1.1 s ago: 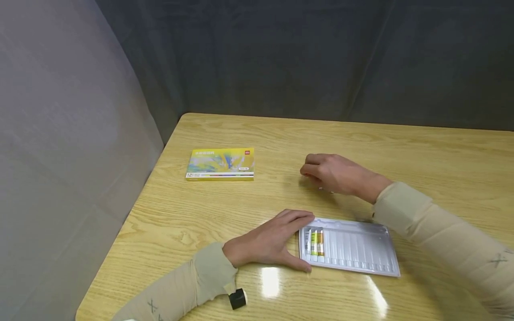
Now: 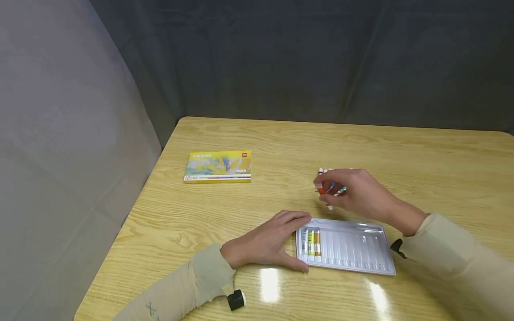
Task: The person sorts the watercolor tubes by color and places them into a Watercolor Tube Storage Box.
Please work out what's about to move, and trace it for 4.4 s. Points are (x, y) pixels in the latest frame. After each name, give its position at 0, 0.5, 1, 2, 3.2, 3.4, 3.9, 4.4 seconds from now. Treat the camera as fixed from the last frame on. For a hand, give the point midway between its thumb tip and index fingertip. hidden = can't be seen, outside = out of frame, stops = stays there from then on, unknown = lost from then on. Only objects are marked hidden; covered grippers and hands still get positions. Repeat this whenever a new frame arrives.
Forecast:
orange-red paint tube: (324, 193) (330, 216) (327, 228) (326, 243) stops
right hand: (324, 192) (332, 211) (330, 219) (328, 233) (328, 231) (330, 227) (332, 207) (329, 192)

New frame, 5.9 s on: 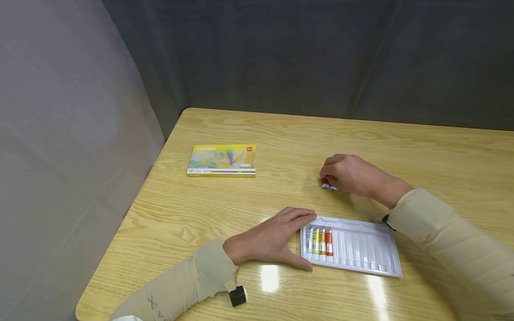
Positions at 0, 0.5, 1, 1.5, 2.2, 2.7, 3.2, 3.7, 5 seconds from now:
crimson paint tube: (325, 181) (323, 182) (317, 179) (321, 178) (329, 175) (341, 190) (346, 204) (344, 218) (338, 245)
right hand: (330, 179) (328, 180) (323, 180) (323, 175) (331, 177) (341, 187) (347, 199) (345, 211) (340, 233)

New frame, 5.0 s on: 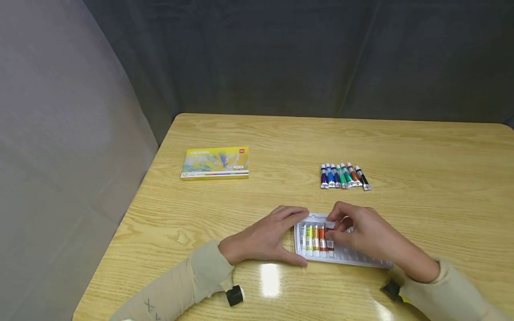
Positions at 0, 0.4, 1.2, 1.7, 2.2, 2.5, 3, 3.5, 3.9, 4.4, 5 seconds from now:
right hand: (332, 228) (332, 230) (333, 229) (332, 228) (331, 226) (333, 222) (346, 211) (344, 197) (340, 181) (332, 178) (329, 179)

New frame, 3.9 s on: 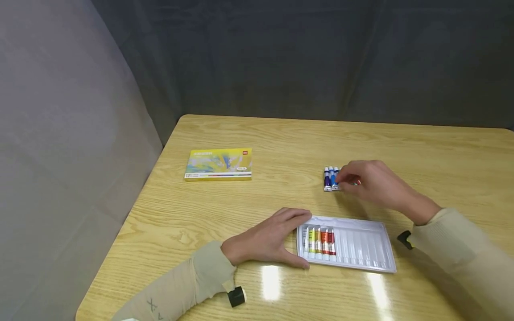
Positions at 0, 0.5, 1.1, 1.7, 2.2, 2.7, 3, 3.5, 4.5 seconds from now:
dark purple paint tube: (327, 179) (327, 179) (326, 180) (324, 183) (321, 185) (319, 176) (321, 175) (331, 177) (345, 211)
right hand: (343, 184) (335, 181) (332, 182) (330, 183) (325, 186) (323, 179) (324, 178) (331, 178) (345, 203)

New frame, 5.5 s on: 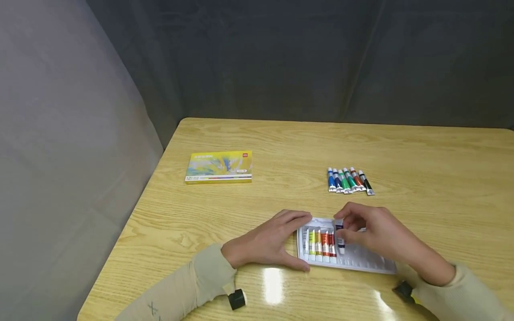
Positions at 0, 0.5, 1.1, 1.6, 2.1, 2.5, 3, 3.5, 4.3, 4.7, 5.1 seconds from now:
dark purple paint tube: (341, 236) (339, 242) (340, 246) stops
right hand: (342, 226) (340, 232) (341, 234) (341, 233) (342, 229) (342, 232) (343, 226) (346, 224) (357, 209) (350, 192) (345, 179)

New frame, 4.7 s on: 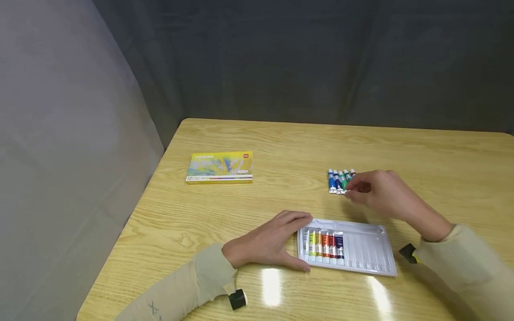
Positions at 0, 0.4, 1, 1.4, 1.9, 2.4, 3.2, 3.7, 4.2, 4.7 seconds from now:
bright blue paint tube: (332, 181) (332, 181) (332, 181) (330, 184) (325, 184) (324, 180) (327, 181) (338, 202) (343, 214) (353, 230)
right hand: (351, 193) (346, 180) (339, 181) (337, 183) (332, 183) (330, 182) (329, 181) (338, 198) (345, 209) (354, 222)

